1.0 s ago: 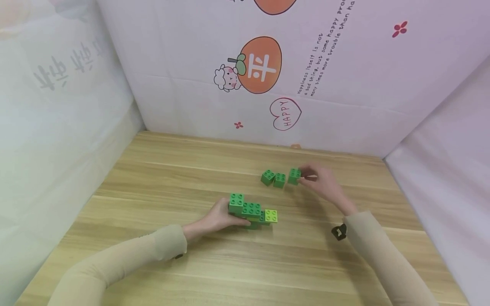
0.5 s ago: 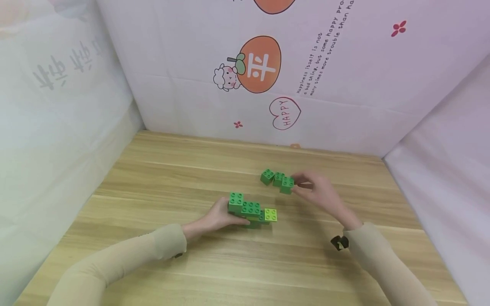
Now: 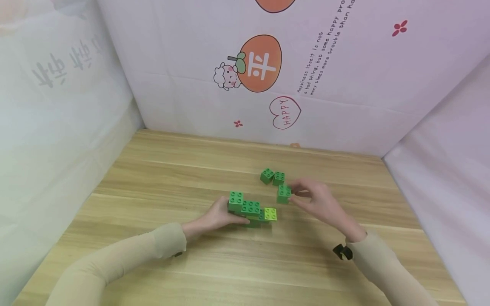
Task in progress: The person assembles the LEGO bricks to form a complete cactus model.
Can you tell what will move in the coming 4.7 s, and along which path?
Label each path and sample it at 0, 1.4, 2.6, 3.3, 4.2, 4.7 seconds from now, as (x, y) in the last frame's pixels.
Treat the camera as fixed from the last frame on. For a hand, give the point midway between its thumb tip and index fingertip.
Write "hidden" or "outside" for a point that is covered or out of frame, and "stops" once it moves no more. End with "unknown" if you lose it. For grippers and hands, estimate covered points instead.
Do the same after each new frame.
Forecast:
green 2x2 LEGO brick: (284, 194) (278, 209) stops
right hand: (296, 194) (288, 208) stops

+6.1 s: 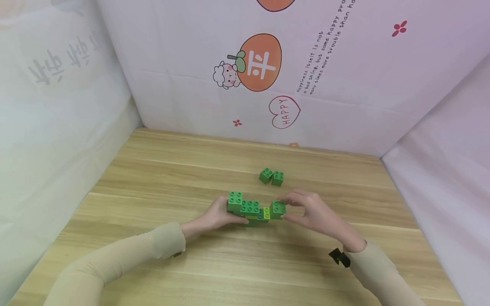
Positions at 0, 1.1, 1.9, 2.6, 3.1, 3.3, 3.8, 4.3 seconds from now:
green 2x2 LEGO brick: (278, 178) (278, 178) (278, 178) (278, 179) (281, 179) (281, 178) (277, 180) (270, 185)
right hand: (287, 209) (293, 179) (290, 177) (289, 178) (292, 178) (292, 178) (288, 181) (282, 185)

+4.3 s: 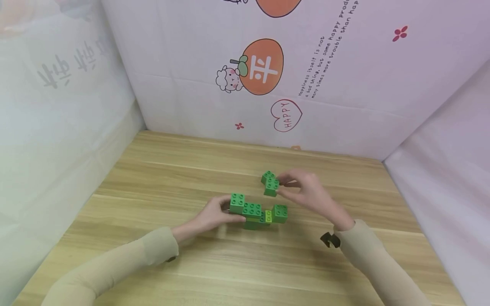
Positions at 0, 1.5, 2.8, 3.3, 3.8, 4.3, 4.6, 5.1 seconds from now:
green 2x2 LEGO brick: (272, 187) (256, 202) stops
right hand: (283, 187) (269, 202) stops

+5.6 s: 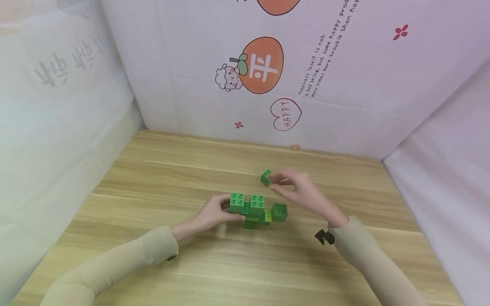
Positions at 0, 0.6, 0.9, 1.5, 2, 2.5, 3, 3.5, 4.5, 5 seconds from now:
green 2x2 LEGO brick: (266, 178) (266, 178) (268, 178) (268, 177) (267, 177) (269, 176) (270, 174) (269, 177) (263, 191) (260, 194)
right hand: (277, 185) (282, 174) (280, 174) (277, 178) (276, 178) (277, 177) (279, 175) (279, 178) (274, 191) (272, 194)

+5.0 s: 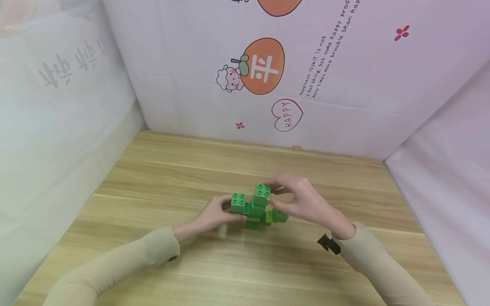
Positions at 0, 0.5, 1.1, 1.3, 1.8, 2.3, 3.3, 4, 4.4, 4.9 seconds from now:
green LEGO cactus model: (253, 214) (253, 214) (253, 214) (254, 214) (253, 215) (254, 214) (254, 214) (256, 208) (256, 199) (255, 191)
green 2x2 LEGO brick: (280, 216) (280, 216) (280, 217) (280, 217) (280, 217) (280, 215) (281, 212) (280, 204) (279, 196) (277, 191)
green 2x2 LEGO brick: (257, 207) (256, 208) (256, 208) (257, 208) (257, 209) (257, 208) (258, 207) (258, 197) (257, 184) (257, 178)
green 2x2 LEGO brick: (262, 194) (260, 196) (260, 196) (260, 196) (260, 197) (261, 196) (261, 195) (260, 182) (259, 169) (260, 165)
left hand: (252, 210) (252, 210) (252, 210) (252, 210) (252, 210) (252, 210) (247, 209) (249, 199) (249, 190) (249, 183)
right hand: (273, 195) (272, 197) (271, 198) (271, 198) (271, 199) (276, 197) (292, 213) (291, 205) (290, 194) (290, 188)

